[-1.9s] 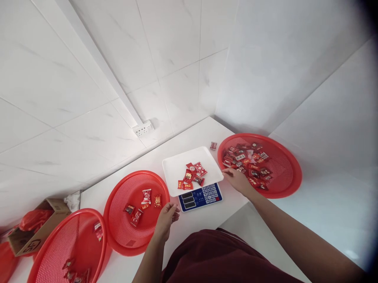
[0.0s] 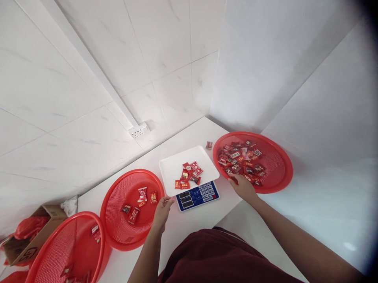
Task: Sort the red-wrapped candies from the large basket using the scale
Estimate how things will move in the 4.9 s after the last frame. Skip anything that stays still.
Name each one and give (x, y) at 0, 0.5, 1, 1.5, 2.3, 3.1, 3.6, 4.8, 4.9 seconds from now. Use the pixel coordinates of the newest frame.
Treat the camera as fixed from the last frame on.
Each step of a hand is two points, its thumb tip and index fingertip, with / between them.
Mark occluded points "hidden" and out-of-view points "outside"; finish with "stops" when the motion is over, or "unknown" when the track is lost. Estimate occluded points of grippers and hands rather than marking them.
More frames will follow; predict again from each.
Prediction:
bunch of red-wrapped candies: (189, 175) (189, 175) (189, 175) (189, 175) (190, 171) (187, 185) (180, 183) (182, 188) (179, 192)
left hand: (173, 200)/(171, 199) (179, 185)/(178, 183) (187, 186)/(181, 178) (176, 183)/(178, 183) (184, 178)/(184, 177) (189, 178)/(191, 180) (176, 176)/(180, 179) (181, 179)/(186, 182) (179, 183)/(183, 186)
right hand: (230, 179)/(228, 176) (230, 179)/(228, 176) (230, 179)/(228, 175) (230, 178)/(228, 176) (198, 177)/(193, 170) (191, 185)/(184, 183) (191, 171)/(187, 167) (186, 191)/(180, 186) (186, 196)/(180, 192)

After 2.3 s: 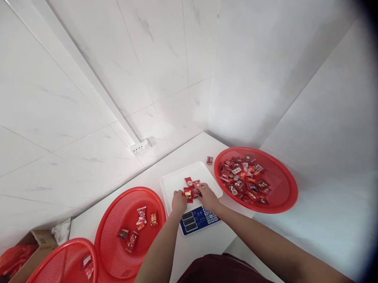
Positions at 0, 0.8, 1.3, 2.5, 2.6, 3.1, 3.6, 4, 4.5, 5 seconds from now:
bunch of red-wrapped candies: (193, 190) (190, 206) (183, 204) (185, 210) (182, 215) (162, 246) (184, 198) (188, 192) stops
left hand: (186, 197)/(186, 195) (191, 198)/(193, 200) (178, 195)/(182, 199) (183, 199)/(189, 202) (182, 203)/(186, 206) (160, 230)/(162, 237) (184, 193)/(183, 194) (181, 197)/(175, 192) (184, 204)/(182, 199) (187, 205)/(186, 195)
right hand: (201, 196)/(195, 188) (195, 205)/(187, 204) (193, 190)/(189, 185) (190, 213)/(182, 207) (189, 219)/(183, 215) (215, 206)/(212, 202) (220, 204)/(215, 199) (214, 208)/(208, 201) (198, 211)/(190, 202) (199, 206)/(192, 194)

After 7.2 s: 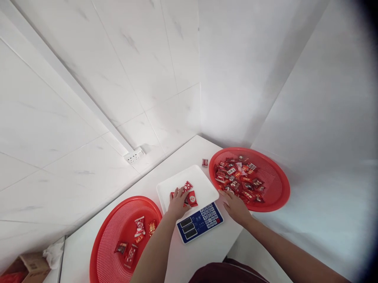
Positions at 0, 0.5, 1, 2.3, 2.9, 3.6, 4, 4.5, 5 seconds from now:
left hand: (191, 208)/(189, 192) (194, 206)/(191, 192) (183, 213)/(176, 194) (191, 209)/(189, 193) (179, 210)/(174, 195) (193, 206)/(193, 195) (191, 209)/(190, 192) (188, 204)/(187, 191) (190, 208)/(191, 196)

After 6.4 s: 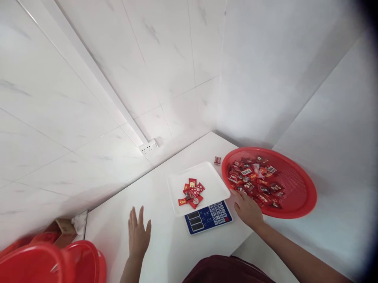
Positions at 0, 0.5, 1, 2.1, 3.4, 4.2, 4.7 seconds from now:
smaller red plastic basket: hidden (86, 254) (130, 219) (138, 218) stops
bunch of red-wrapped candies: (192, 193) (192, 193) (192, 193) (193, 188) (199, 188) (149, 204) (148, 208)
left hand: (146, 220)/(140, 208) (112, 244)/(102, 237) (143, 248)/(147, 231) (190, 196)/(191, 195) (197, 189)/(200, 183) (167, 197)/(168, 194) (186, 205)/(188, 197)

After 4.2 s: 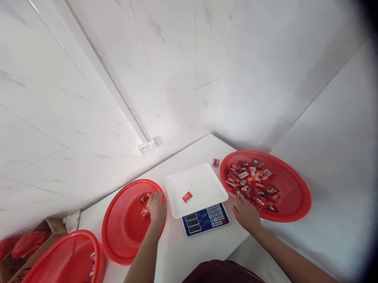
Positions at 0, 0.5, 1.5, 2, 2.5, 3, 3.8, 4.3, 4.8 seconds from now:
handful of red-wrapped candies: hidden hidden hidden (259, 192) (266, 191) (211, 206) (192, 196) (195, 194) (193, 191)
red and yellow wrapped candy: hidden hidden hidden hidden hidden hidden (186, 204) (178, 195) (207, 232)
orange-red wrapped candy: hidden hidden hidden hidden hidden hidden hidden (179, 207) (197, 232)
left hand: (165, 198)/(166, 195) (184, 206)/(186, 198) (159, 200)/(158, 194) (166, 213)/(163, 206) (182, 208)/(180, 203) (205, 194)/(210, 193) (184, 194)/(183, 193) (177, 196)/(176, 196) (206, 232)/(205, 233)
right hand: (236, 205)/(230, 193) (238, 206)/(230, 195) (240, 195)/(240, 182) (252, 198)/(251, 186) (258, 183)/(261, 181) (209, 199)/(206, 198) (197, 194)/(198, 192) (200, 191)/(200, 185) (205, 237)/(200, 232)

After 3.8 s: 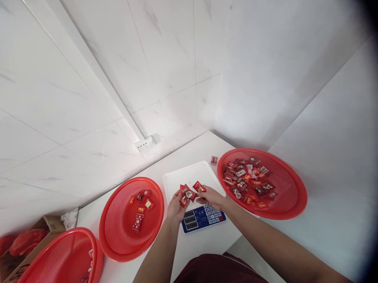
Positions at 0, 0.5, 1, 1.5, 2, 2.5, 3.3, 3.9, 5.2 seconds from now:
red and yellow wrapped candy: (184, 201) (176, 193) (204, 228) (202, 215) (186, 191) stops
orange-red wrapped candy: hidden (177, 204) (193, 230) (190, 234) (190, 232) (216, 207) hidden hidden hidden
red and white wrapped candy: hidden hidden hidden hidden hidden hidden hidden (232, 175) (212, 204)
left hand: (182, 191)/(180, 190) (175, 194)/(173, 193) (202, 229)/(201, 230) (192, 240)/(187, 226) (195, 233)/(190, 227) (209, 212)/(199, 201) (198, 216)/(195, 215) (199, 214)/(197, 213) (208, 212)/(208, 210)
right hand: (194, 192)/(195, 190) (197, 188)/(197, 183) (201, 234)/(197, 230) (203, 218)/(202, 215) (194, 210)/(190, 203) (217, 202)/(216, 203) (233, 180)/(235, 171) (228, 179)/(232, 172) (213, 198)/(210, 200)

